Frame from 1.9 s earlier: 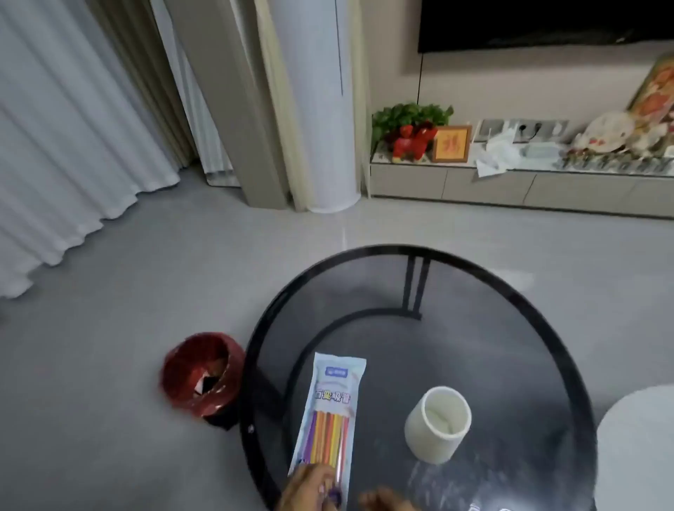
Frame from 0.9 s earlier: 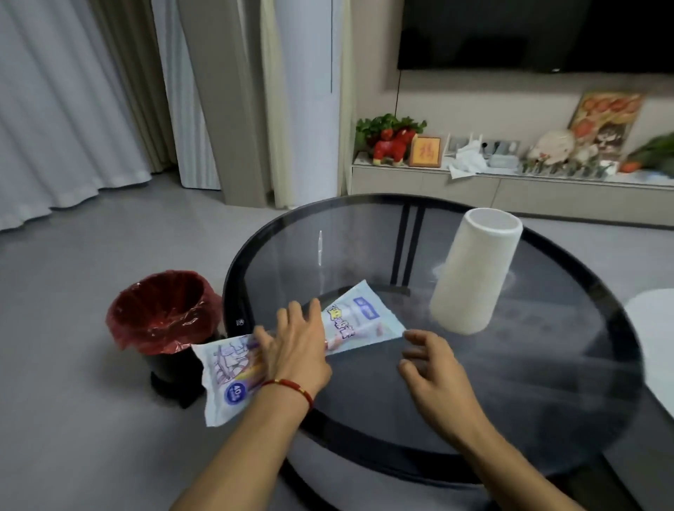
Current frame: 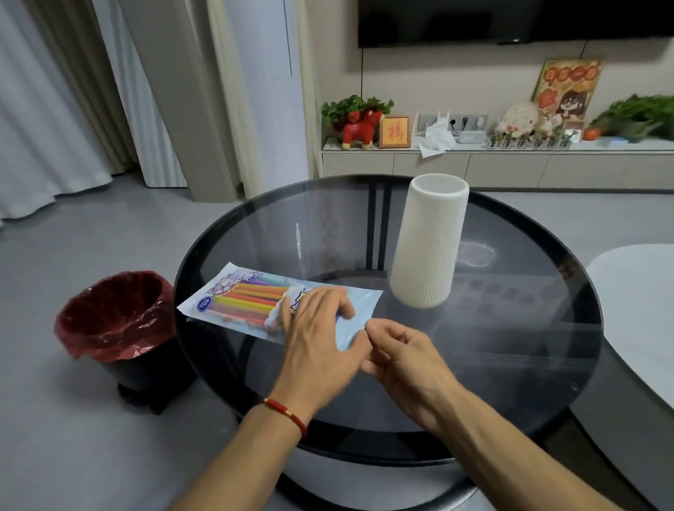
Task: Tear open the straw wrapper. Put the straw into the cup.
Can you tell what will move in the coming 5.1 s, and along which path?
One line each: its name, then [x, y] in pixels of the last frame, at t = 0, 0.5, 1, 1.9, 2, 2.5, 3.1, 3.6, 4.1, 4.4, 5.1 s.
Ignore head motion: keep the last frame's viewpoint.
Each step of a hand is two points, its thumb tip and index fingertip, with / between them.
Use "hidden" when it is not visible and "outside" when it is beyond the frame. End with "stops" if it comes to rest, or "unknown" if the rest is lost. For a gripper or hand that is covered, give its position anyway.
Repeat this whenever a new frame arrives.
light blue straw packet: [279, 307] [277, 312] [275, 311] [278, 320] [279, 321] [289, 326] [263, 349] [256, 356] [257, 360] [237, 350] [230, 350]
bunch of purple, yellow and green straws: hidden hidden hidden hidden hidden hidden hidden hidden [382, 327] [390, 318] [452, 313]
left hand: [362, 331]/[349, 317] [368, 334]/[347, 331] [363, 334]/[344, 332] [357, 343]/[353, 330] [356, 340]/[355, 330] [376, 361]/[357, 328] [351, 367]/[353, 319] [354, 381]/[357, 317] [358, 376]/[360, 312] [331, 359]/[336, 297] [372, 332]/[365, 320]
right hand: [361, 327]/[354, 334] [361, 329]/[347, 333] [353, 331]/[353, 337] [362, 340]/[366, 352] [366, 339]/[363, 357] [374, 344]/[388, 373] [388, 351]/[400, 359] [359, 348]/[353, 346] [372, 328]/[378, 329] [422, 303]/[422, 307] [498, 283]/[492, 268]

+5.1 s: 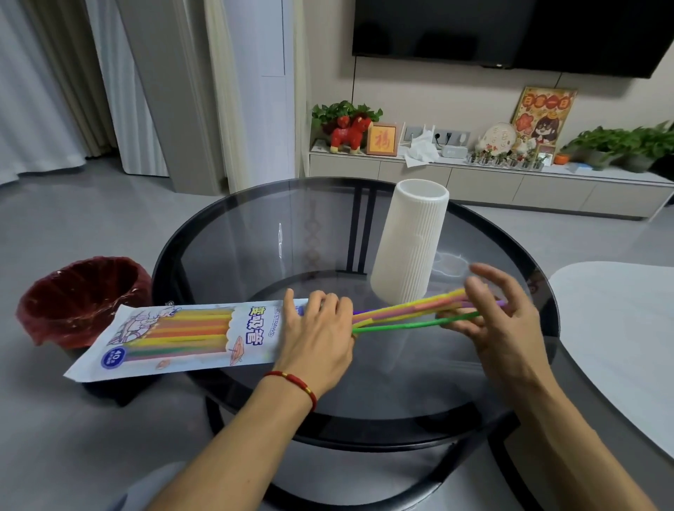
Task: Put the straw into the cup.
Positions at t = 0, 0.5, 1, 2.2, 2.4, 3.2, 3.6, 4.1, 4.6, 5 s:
bunch of purple, yellow and green straws: [427, 311] [469, 304] [584, 226] [479, 177] [431, 252] [435, 272] [436, 277] [584, 131] [450, 154] [437, 172]
single yellow straw: hidden hidden [388, 335] [379, 256] [363, 258] hidden hidden hidden hidden hidden
left hand: [350, 326]/[345, 315] [352, 331]/[345, 322] [354, 343]/[346, 338] [363, 297]/[370, 282] [371, 311]/[378, 285] [360, 323]/[376, 291] [355, 323]/[367, 305] [345, 318]/[358, 300] [336, 312]/[339, 293] [346, 379]/[326, 290]
right hand: [469, 284]/[465, 272] [443, 286]/[420, 304] [544, 207]/[521, 238] [433, 188]/[430, 216] [398, 261]/[388, 272] [397, 283]/[401, 295] [392, 295]/[396, 308] [488, 130]/[491, 144] [405, 163]/[420, 164] [439, 145]/[484, 117]

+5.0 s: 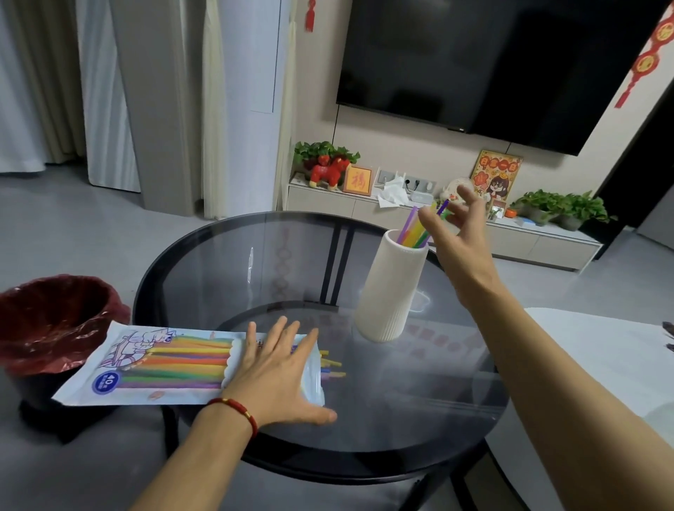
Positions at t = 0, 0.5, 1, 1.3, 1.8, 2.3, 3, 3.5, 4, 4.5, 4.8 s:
light blue straw packet: [195, 367] [212, 362] [218, 365] [232, 367] [202, 373] [220, 371] [203, 373] [202, 373] [213, 371] stops
bunch of yellow, orange and pink straws: [331, 366] [338, 367] [359, 353] [359, 367] [391, 354] [419, 349] [424, 281] [425, 301] [551, 215] [410, 224] [419, 224]
left hand: [334, 411]/[315, 324] [328, 398]/[327, 321] [334, 398]/[339, 340] [353, 419]/[352, 349] [334, 370]/[329, 354] [348, 370]/[341, 363] [334, 372]/[328, 373] [338, 371]/[331, 374] [355, 378]/[347, 359] [357, 378]/[345, 354] [351, 422]/[344, 348]
right hand: [425, 206]/[459, 186] [349, 357]/[343, 345] [382, 341]/[382, 347] [366, 356]/[365, 359] [425, 339]/[420, 338] [363, 347]/[361, 349] [401, 296]/[408, 313] [392, 318]/[388, 337] [488, 209]/[466, 224] [410, 202]/[417, 209] [448, 201]/[441, 204]

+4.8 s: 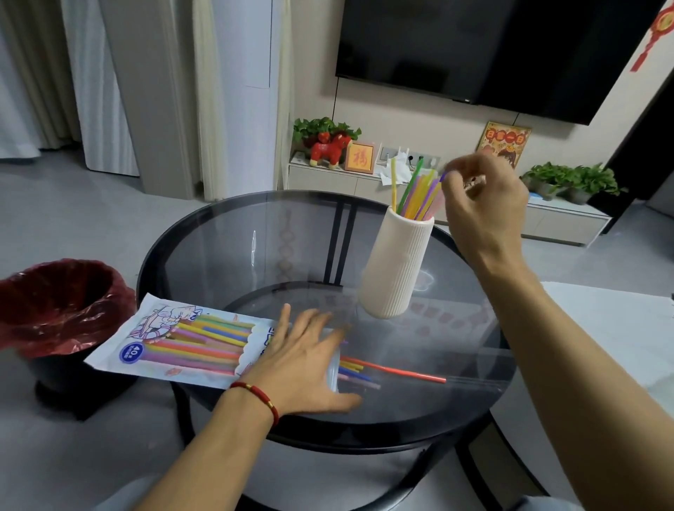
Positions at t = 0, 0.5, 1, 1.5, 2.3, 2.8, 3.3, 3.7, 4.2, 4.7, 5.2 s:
light blue straw packet: [216, 346] [230, 346] [242, 347] [218, 354] [219, 352] [207, 354] [215, 351] [219, 349] stops
bunch of red, blue and purple straws: [374, 372] [370, 370] [370, 348] [396, 337] [439, 330] [439, 262] [432, 280] [520, 249] [491, 140] [419, 195] [424, 194]
left hand: [358, 395]/[350, 324] [341, 406]/[342, 317] [356, 393]/[364, 315] [350, 353]/[341, 334] [355, 359]/[343, 351] [348, 363]/[336, 362] [358, 361]/[344, 361] [349, 339]/[354, 332] [350, 335]/[357, 324] [345, 335]/[352, 322] [353, 351]/[346, 320]
right hand: [455, 169]/[448, 173] [399, 377]/[405, 373] [381, 339]/[373, 344] [424, 324]/[425, 327] [406, 321]/[396, 331] [414, 275]/[419, 289] [399, 302]/[402, 321] [456, 241]/[452, 251] [434, 176]/[438, 193] [420, 157]/[440, 151] [431, 164]/[425, 142]

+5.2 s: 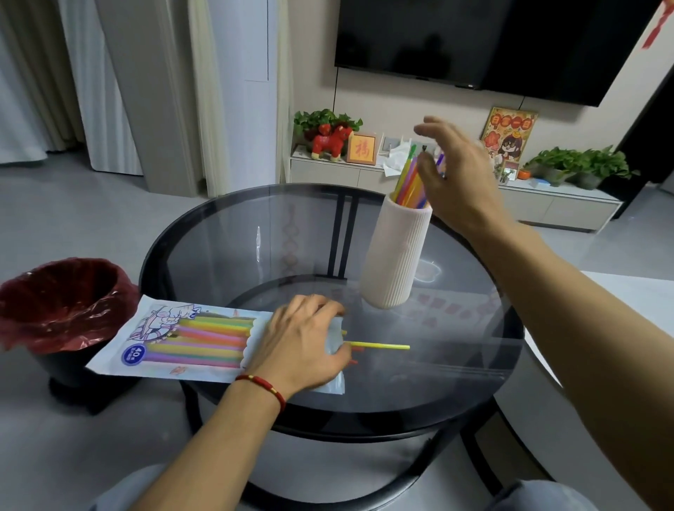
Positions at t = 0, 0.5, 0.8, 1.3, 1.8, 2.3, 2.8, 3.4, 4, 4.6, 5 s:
light blue straw packet: [219, 342] [215, 350] [222, 330] [230, 285] [246, 292] [235, 316] [244, 320] [231, 324] stops
bunch of red and yellow straws: hidden [354, 336] [355, 340] [349, 344] [363, 332] [398, 318] [442, 307] [510, 272] [429, 267] [510, 219] [529, 154]
left hand: [351, 341]/[344, 311] [336, 373]/[325, 309] [329, 368]/[335, 310] [311, 347]/[344, 288] [308, 347]/[349, 289] [322, 365]/[343, 309] [362, 327]/[358, 322] [351, 339]/[349, 339] [350, 337]/[353, 331] [355, 323]/[359, 306] [349, 317]/[352, 298]
right hand: [425, 150]/[419, 127] [382, 323]/[372, 325] [366, 329]/[349, 331] [346, 316]/[337, 322] [363, 317]/[362, 320] [434, 306]/[426, 304] [490, 289]/[451, 266] [468, 262]/[456, 278] [408, 277]/[407, 287] [446, 222]/[437, 232] [466, 166]/[460, 174]

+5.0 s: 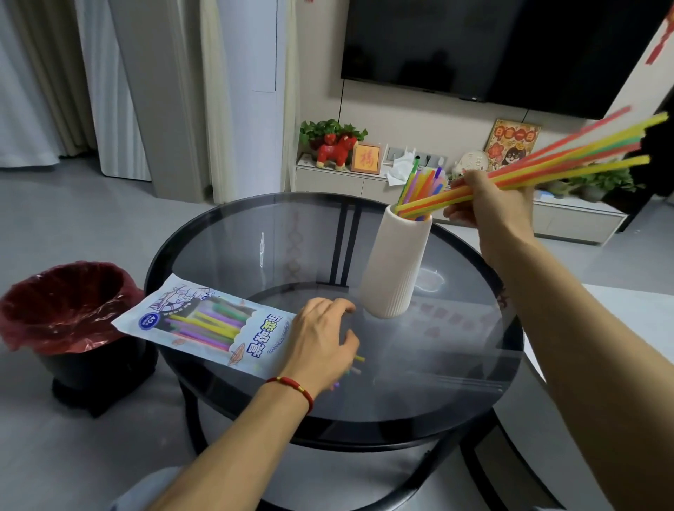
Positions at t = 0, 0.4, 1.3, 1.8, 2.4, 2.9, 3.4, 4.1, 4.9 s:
light blue straw packet: [229, 332] [226, 331] [229, 331] [233, 329] [230, 333] [221, 334] [221, 338] [213, 342] [219, 341]
bunch of red and yellow straws: [527, 171] [455, 152] [415, 194] stops
bunch of yellow, peach and green straws: hidden hidden [345, 360] [344, 349] [363, 334] [407, 327] [433, 320] [422, 279] [505, 146]
left hand: [349, 326]/[352, 307] [345, 324]/[348, 299] [310, 402]/[325, 318] [321, 387]/[338, 302] [322, 387]/[345, 312] [350, 338]/[345, 336] [357, 356]/[359, 328] [353, 345]/[350, 302] [355, 324]/[352, 287]
right hand: [466, 181]/[459, 188] [404, 184]/[418, 191] [424, 210]/[417, 197] [356, 338]/[346, 342] [383, 332]/[380, 330] [471, 308]/[451, 309] [393, 313]/[382, 331] [393, 290]/[394, 314] [442, 173]/[433, 193]

